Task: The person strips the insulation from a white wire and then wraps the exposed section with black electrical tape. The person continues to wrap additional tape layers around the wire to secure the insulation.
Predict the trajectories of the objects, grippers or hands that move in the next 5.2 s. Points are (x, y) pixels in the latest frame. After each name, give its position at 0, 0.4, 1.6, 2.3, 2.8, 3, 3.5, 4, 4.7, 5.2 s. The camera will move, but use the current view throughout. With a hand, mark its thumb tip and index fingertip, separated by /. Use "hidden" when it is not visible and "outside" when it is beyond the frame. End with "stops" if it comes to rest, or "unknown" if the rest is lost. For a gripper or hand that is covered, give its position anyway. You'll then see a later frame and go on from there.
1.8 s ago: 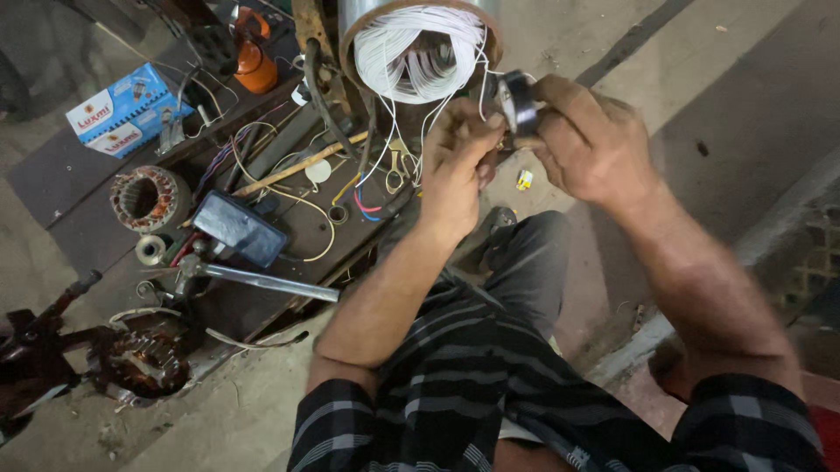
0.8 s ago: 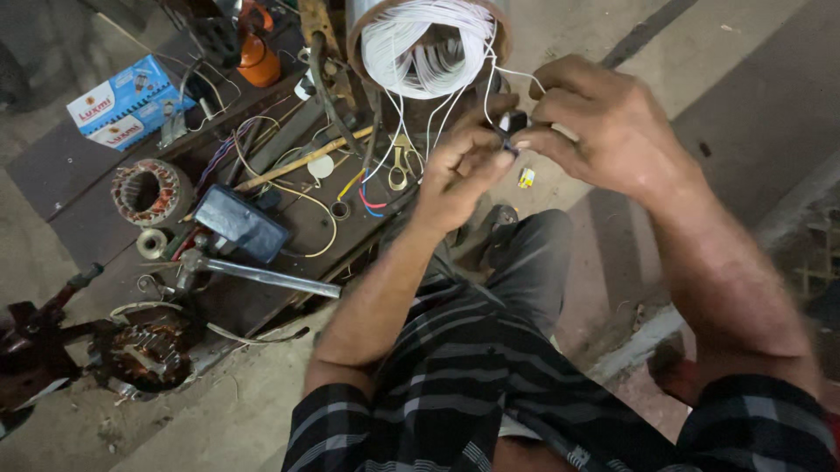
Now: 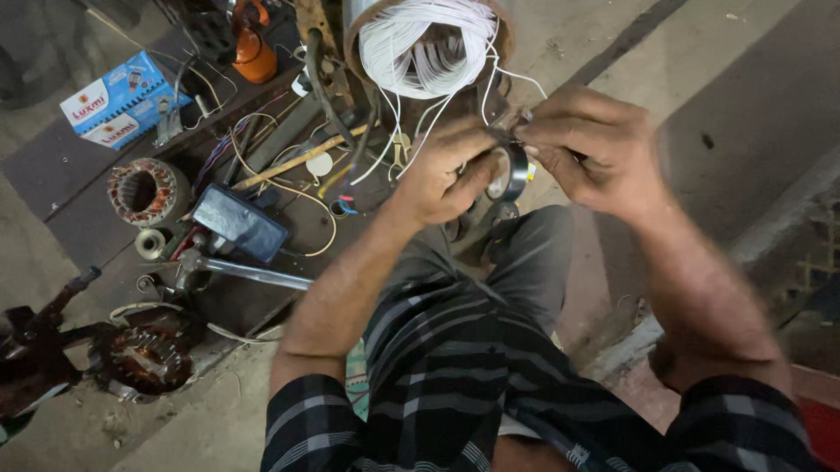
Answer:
black electrical tape roll: (507, 172) (512, 127) (517, 120) (515, 167) (512, 117) (520, 111) (511, 107) (520, 90) (517, 94) (521, 121)
white wire loop: (539, 87) (550, 85) (542, 80) (555, 76) (553, 83) (549, 86) (537, 84) (548, 74) (542, 81) (561, 78)
left hand: (493, 160)/(507, 143) (494, 128)/(501, 139) (486, 139)/(503, 125) (490, 160)/(509, 148) (498, 120)/(511, 115) (504, 116)/(517, 94) (509, 109)/(528, 76) (513, 118)/(528, 84) (510, 93)/(529, 88) (517, 78)/(534, 116)
right hand: (525, 145)/(524, 132) (507, 155)/(538, 138) (514, 151)/(539, 136) (536, 133)/(532, 128) (509, 156)/(538, 138) (501, 152)/(530, 134) (506, 145)/(525, 138) (517, 137)/(534, 121) (545, 100)/(571, 43) (540, 132)/(565, 126)

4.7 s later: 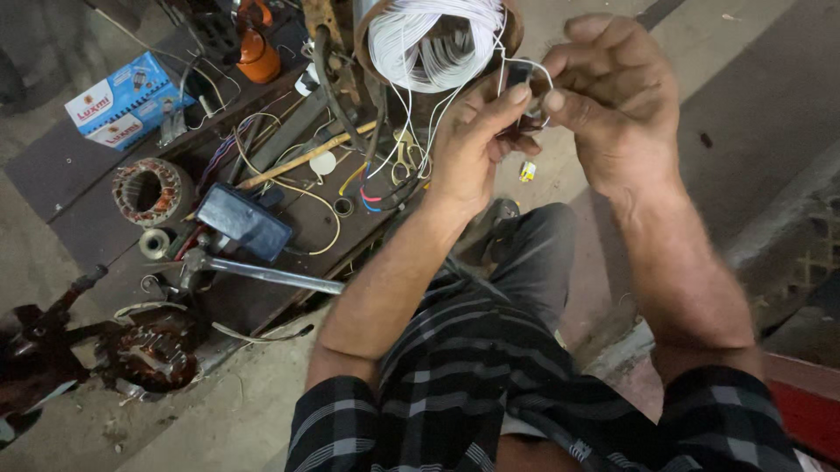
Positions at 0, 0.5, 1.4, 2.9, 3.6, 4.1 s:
black electrical tape roll: (522, 92) (526, 119) (531, 137) (541, 103) (534, 116) (529, 126)
white wire loop: (549, 79) (568, 76) (569, 66) (565, 73) (559, 71) (570, 63)
left hand: (516, 90)/(534, 86) (524, 75)/(539, 114) (514, 125)/(534, 99) (533, 104)/(554, 61) (536, 93)/(550, 76) (517, 126)/(543, 84)
right hand: (551, 97)/(578, 40) (546, 130)/(572, 124) (543, 125)/(552, 112) (535, 150)/(556, 130) (547, 136)/(542, 130) (547, 126)/(562, 111)

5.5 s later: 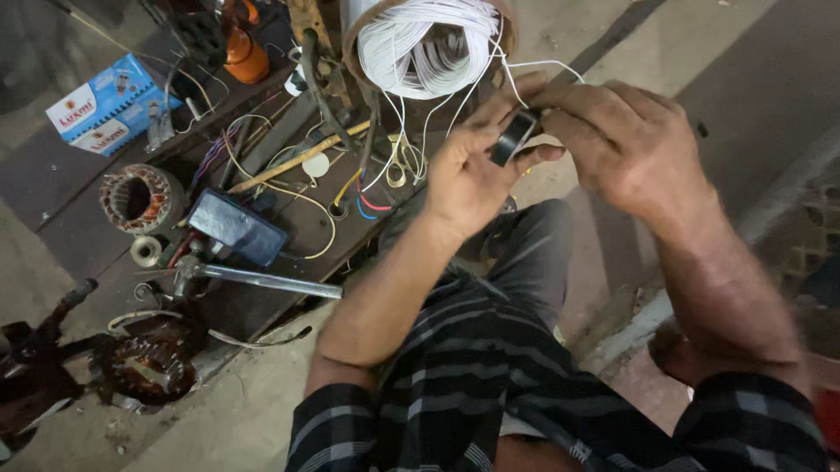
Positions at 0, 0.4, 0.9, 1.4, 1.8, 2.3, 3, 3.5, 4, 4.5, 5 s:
black electrical tape roll: (513, 138) (525, 105) (545, 73) (523, 115) (523, 129) (512, 146) (534, 103) (532, 87) (527, 77) (517, 104) (509, 128)
white wire loop: (572, 71) (566, 70) (564, 56) (563, 63) (573, 52) (574, 57) (566, 83) (564, 72) (554, 69) (542, 69) (565, 52)
left hand: (490, 135)/(535, 86) (501, 130)/(519, 83) (527, 84)/(518, 91) (507, 94)/(518, 82) (512, 132)/(534, 79) (508, 131)/(519, 125) (513, 99)/(528, 84) (517, 129)/(506, 81) (515, 95)/(514, 70) (516, 87)/(511, 90) (491, 129)/(509, 89)
right hand: (560, 120)/(557, 111) (549, 123)/(546, 117) (561, 115)/(557, 107) (556, 118)/(542, 108) (551, 115)/(549, 103) (548, 120)/(545, 113) (557, 145)/(546, 134) (560, 131)/(548, 120) (547, 126)/(533, 118) (540, 135)/(529, 126) (536, 119)/(546, 103)

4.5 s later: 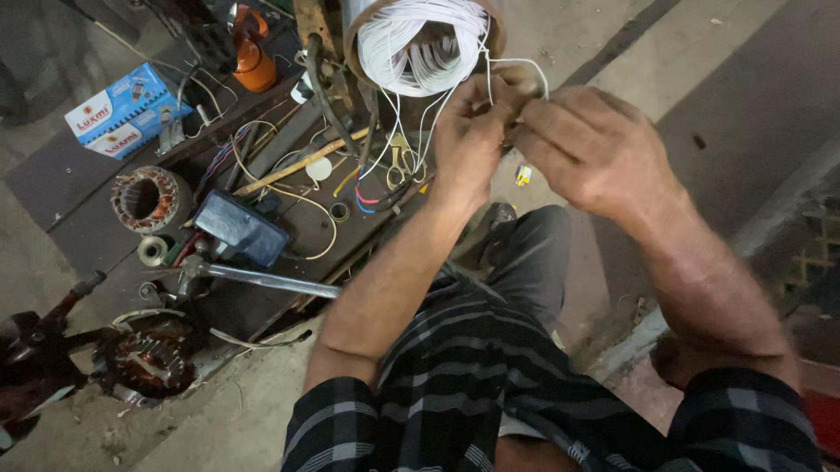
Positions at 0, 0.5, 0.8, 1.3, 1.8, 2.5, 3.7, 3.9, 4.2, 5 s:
black electrical tape roll: (519, 109) (510, 132) (508, 143) (509, 107) (533, 95) (529, 85) (538, 84) (538, 80) (517, 128) (518, 143)
white wire loop: (542, 76) (564, 60) (565, 62) (553, 77) (562, 80) (568, 67) (574, 79) (566, 73) (578, 59) (548, 86)
left hand: (517, 94)/(513, 97) (493, 133)/(510, 95) (503, 127)/(512, 114) (497, 106)/(513, 89) (507, 104)/(519, 74) (522, 122)/(516, 93) (503, 125)/(516, 88) (518, 125)/(538, 69) (495, 131)/(537, 88) (499, 120)/(555, 44)
right hand: (540, 138)/(529, 128) (536, 123)/(546, 107) (532, 125)/(532, 110) (544, 142)/(528, 125) (539, 131)/(582, 90) (548, 63)/(574, 58) (545, 119)/(551, 122) (563, 109)/(577, 109) (579, 87)/(602, 85) (523, 132)/(525, 112)

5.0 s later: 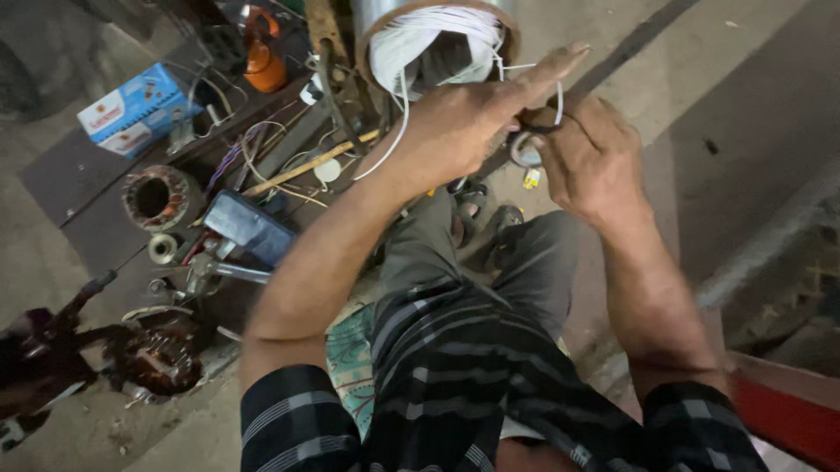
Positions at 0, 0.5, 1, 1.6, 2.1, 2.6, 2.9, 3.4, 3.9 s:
black electrical tape roll: (528, 148) (547, 142) (546, 98) (552, 107) (533, 138) (536, 154) (510, 113) (524, 139) (536, 163)
white wire loop: (560, 92) (565, 60) (570, 81) (572, 80) (579, 76) (575, 76) (562, 75) (562, 80) (560, 84)
left hand: (510, 124)/(568, 50) (515, 142)/(537, 74) (514, 133)/(533, 66) (516, 132)/(548, 46) (518, 130)/(547, 55) (503, 137)/(526, 105) (488, 147)/(495, 121) (497, 137)/(507, 117) (504, 146)/(520, 119)
right hand: (533, 137)/(536, 118) (560, 145)/(557, 117) (516, 137)/(558, 120) (520, 117)/(524, 120) (537, 129)/(533, 104) (561, 159)/(543, 145) (519, 141)/(544, 119) (535, 99)/(536, 89) (538, 142)/(539, 132)

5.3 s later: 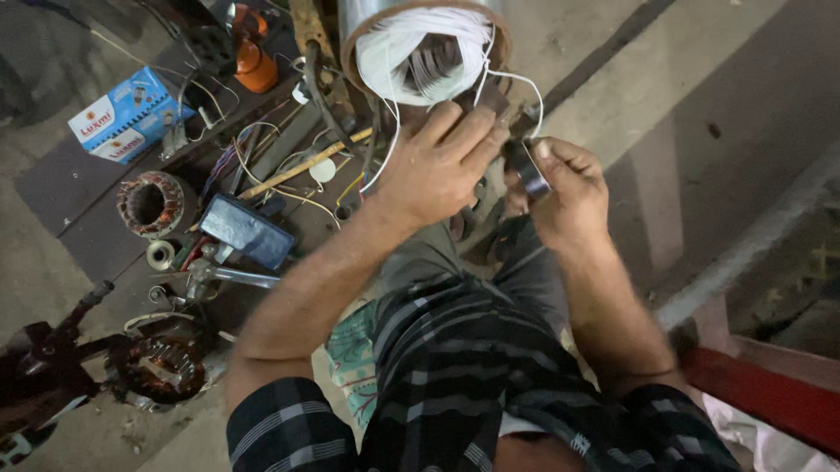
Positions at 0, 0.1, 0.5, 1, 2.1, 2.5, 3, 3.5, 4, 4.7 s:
black electrical tape roll: (526, 169) (519, 169) (517, 173) (516, 178) (524, 168) (519, 155) (515, 157) (525, 162) (514, 154) (509, 119)
white wire loop: (538, 94) (542, 96) (527, 86) (525, 107) (530, 106) (521, 103) (519, 99) (520, 108) (521, 106) (505, 88)
left hand: (478, 170)/(496, 130) (480, 180)/(490, 139) (490, 165)/(501, 141) (496, 165)/(505, 142) (498, 171)/(501, 140) (486, 173)/(489, 142) (491, 168)/(495, 142) (486, 182)/(497, 142) (495, 171)/(497, 140) (477, 168)/(469, 153)
right hand: (544, 158)/(522, 156) (551, 171)/(521, 158) (531, 106)/(520, 101) (519, 163)/(515, 141) (533, 158)/(521, 138) (554, 155)/(524, 146) (510, 118)/(495, 119) (551, 148)/(524, 138) (512, 134)/(524, 161) (514, 150)/(546, 93)

